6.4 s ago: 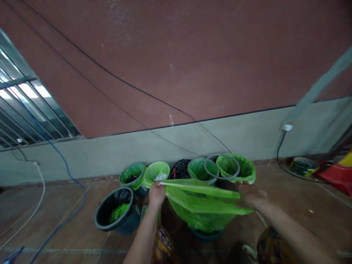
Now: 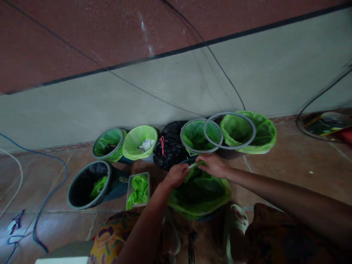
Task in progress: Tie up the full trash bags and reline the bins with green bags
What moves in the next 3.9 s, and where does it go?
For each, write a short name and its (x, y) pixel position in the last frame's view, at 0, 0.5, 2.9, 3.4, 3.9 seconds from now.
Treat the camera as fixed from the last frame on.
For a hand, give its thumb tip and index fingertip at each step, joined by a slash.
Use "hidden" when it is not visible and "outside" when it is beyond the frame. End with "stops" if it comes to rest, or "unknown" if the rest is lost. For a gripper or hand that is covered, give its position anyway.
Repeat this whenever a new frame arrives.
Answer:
left hand: (188, 169)/(189, 174) (177, 165)/(177, 166) unknown
right hand: (199, 167)/(196, 164) (206, 163)/(204, 165) unknown

